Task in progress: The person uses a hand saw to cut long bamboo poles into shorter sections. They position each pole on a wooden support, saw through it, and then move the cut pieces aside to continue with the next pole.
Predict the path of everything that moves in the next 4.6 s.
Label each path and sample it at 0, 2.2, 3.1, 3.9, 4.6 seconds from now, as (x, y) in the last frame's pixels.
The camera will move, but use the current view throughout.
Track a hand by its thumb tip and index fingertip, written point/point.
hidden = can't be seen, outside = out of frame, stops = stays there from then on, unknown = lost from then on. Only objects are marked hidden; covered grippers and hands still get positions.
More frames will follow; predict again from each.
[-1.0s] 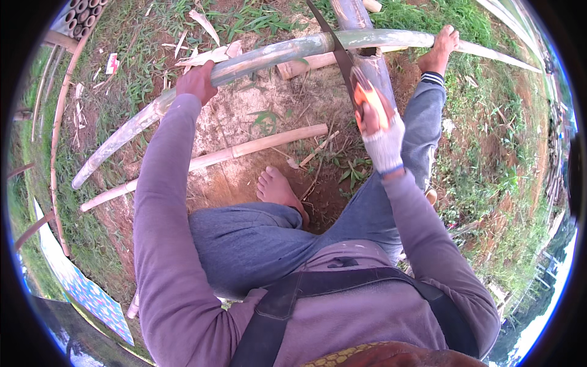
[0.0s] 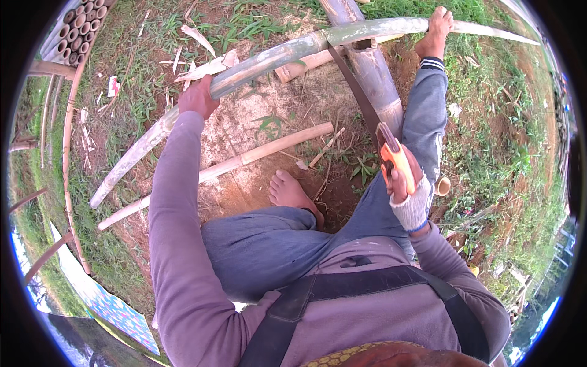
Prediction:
hand saw with orange handle: (371, 117) (347, 87) (330, 96) stops
long bamboo pole: (307, 44) (301, 50) (429, 21) stops
thin pale bamboo measuring stick: (229, 164) (229, 164) (229, 164) (229, 164) (214, 174)
short greenish bamboo section: hidden hidden (183, 245) (220, 319) hidden
left hand: (214, 98)/(210, 81) (213, 105)/(209, 87) (242, 180)/(238, 169) (223, 296)/(212, 286) (199, 202)/(192, 190)
right hand: (390, 158)/(392, 139) (366, 114)/(368, 99) (333, 143)/(331, 125) (312, 145)/(312, 134) (327, 154)/(332, 149)

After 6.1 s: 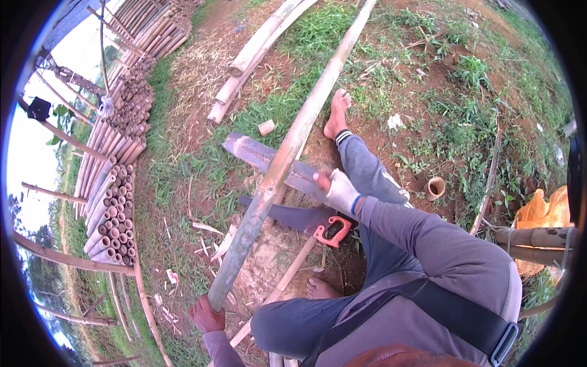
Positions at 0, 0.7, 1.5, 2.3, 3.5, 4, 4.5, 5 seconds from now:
hand saw with orange handle: (303, 219) (303, 219) (303, 219) (303, 219) (303, 219) (303, 219) (306, 205) (313, 228)
long bamboo pole: (292, 147) (263, 206) (258, 214) (258, 214) (258, 214) (258, 214) (270, 195) (273, 184)
thin pale bamboo measuring stick: (284, 283) (284, 283) (262, 306) (239, 325) (224, 304) (216, 292) (223, 281) (225, 277)
left hand: (218, 308)/(206, 298) (203, 309)/(208, 299) (288, 297)/(275, 291) (283, 296)/(271, 289) (245, 290)/(233, 283) (252, 257)/(231, 246) (254, 248)/(240, 239) (252, 250)/(238, 242)
right hand: (315, 178)/(316, 179) (268, 289)/(267, 277) (341, 251)/(338, 243) (319, 251)/(300, 249) (264, 247)/(252, 241) (249, 237)/(247, 227) (337, 235)/(332, 220) (353, 251)/(354, 243)

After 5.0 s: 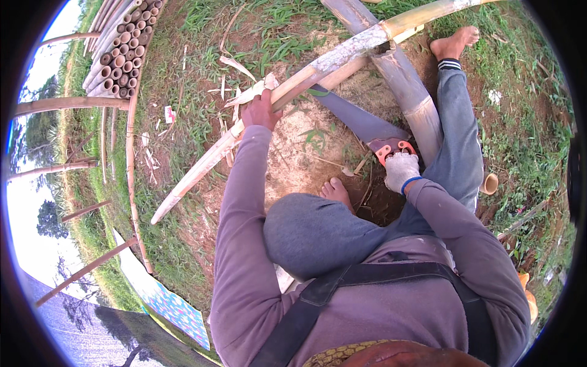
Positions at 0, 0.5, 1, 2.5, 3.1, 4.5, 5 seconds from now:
hand saw with orange handle: (362, 124) (403, 166) (358, 106) (331, 93) (326, 91) (356, 60) (360, 65)
thin pale bamboo measuring stick: (234, 135) (236, 136) (237, 135) (232, 138) (255, 186) stops
left hand: (280, 112)/(268, 96) (281, 112)/(269, 95) (279, 113)/(267, 97) (277, 118)/(266, 103) (255, 132)/(234, 116) (287, 107)/(275, 92) (287, 108)/(276, 94)
right hand: (390, 175)/(394, 167) (459, 223)/(456, 203) (372, 160)/(378, 149) (347, 127)/(355, 120) (348, 132)/(358, 108) (399, 98)/(404, 76) (400, 104)/(405, 85)

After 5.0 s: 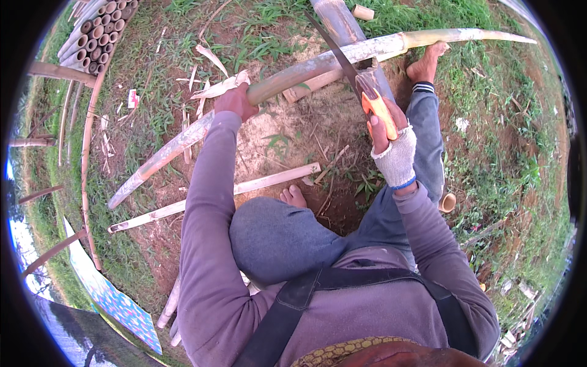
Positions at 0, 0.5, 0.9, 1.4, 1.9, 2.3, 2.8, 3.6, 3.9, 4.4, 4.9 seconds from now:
hand saw with orange handle: (354, 77) (346, 60) (376, 123) (382, 132) (382, 134) (351, 76) (331, 49) (361, 89) (372, 110) (354, 81) (346, 69)
right hand: (375, 120)/(383, 103) (370, 106)/(376, 91) (396, 168)/(400, 147) (402, 178)/(408, 152) (403, 181)/(408, 158) (374, 109)/(379, 93) (351, 78)/(361, 64) (383, 130)/(385, 123) (389, 152)/(389, 144) (376, 117)/(377, 113) (372, 113)/(377, 108)

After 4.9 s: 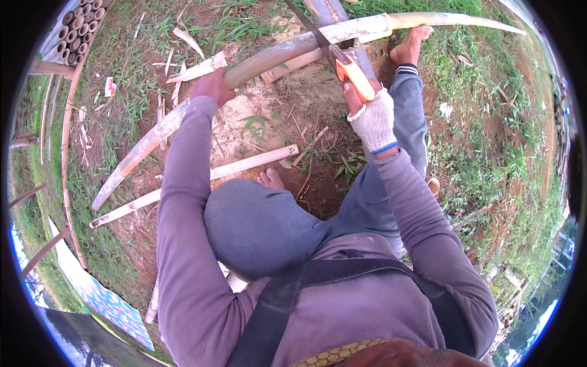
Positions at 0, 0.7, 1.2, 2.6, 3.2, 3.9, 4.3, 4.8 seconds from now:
hand saw with orange handle: (327, 50) (358, 101) (342, 79) (342, 76) (338, 76) (346, 94) (345, 99) (320, 90)
long bamboo pole: (310, 40) (307, 44) (306, 45) (310, 52) (304, 47) (304, 48) (301, 48) (413, 22)
left hand: (234, 96)/(227, 76) (232, 99)/(225, 80) (230, 94)/(223, 76) (231, 100)/(223, 84) (228, 95)/(220, 80) (228, 96)/(221, 79) (228, 97)/(221, 81) (237, 133)/(231, 117)
right hand: (354, 95)/(359, 90) (374, 144)/(371, 140) (364, 116)/(365, 109) (363, 116)/(371, 111) (360, 117)/(362, 111) (361, 128)/(364, 125) (360, 132)/(362, 128) (332, 107)/(344, 76)

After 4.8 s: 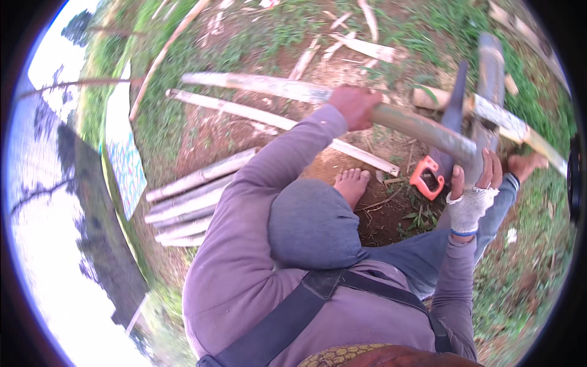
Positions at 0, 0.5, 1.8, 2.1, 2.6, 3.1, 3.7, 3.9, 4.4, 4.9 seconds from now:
long bamboo pole: (532, 138) (532, 138) (532, 138) (532, 138) (551, 157) (513, 137) (421, 84) (419, 81) (376, 70) (376, 70)
thin pale bamboo measuring stick: (284, 124) (284, 124) (293, 124) (299, 131) (326, 141) (293, 129) (293, 129) (293, 129) (269, 124) (284, 87)
short orange-patched bamboo section: (339, 99) (227, 176) (193, 217) stops
left hand: (365, 121)/(370, 105) (330, 157)/(334, 142) (280, 150)/(280, 134) (403, 104)/(416, 79) (446, 105)/(455, 84) (167, 94)/(155, 78) (268, 61)/(278, 64) (292, 64)/(292, 66) (317, 144)/(323, 131) (361, 108)/(365, 104)
right hand: (455, 163)/(479, 148) (400, 165)/(411, 155) (393, 178)/(398, 175) (392, 183)/(394, 183) (409, 179)/(410, 181) (534, 148)/(518, 125) (380, 137)/(389, 128) (410, 170)/(419, 163) (370, 175)/(376, 155) (420, 135)/(425, 123)

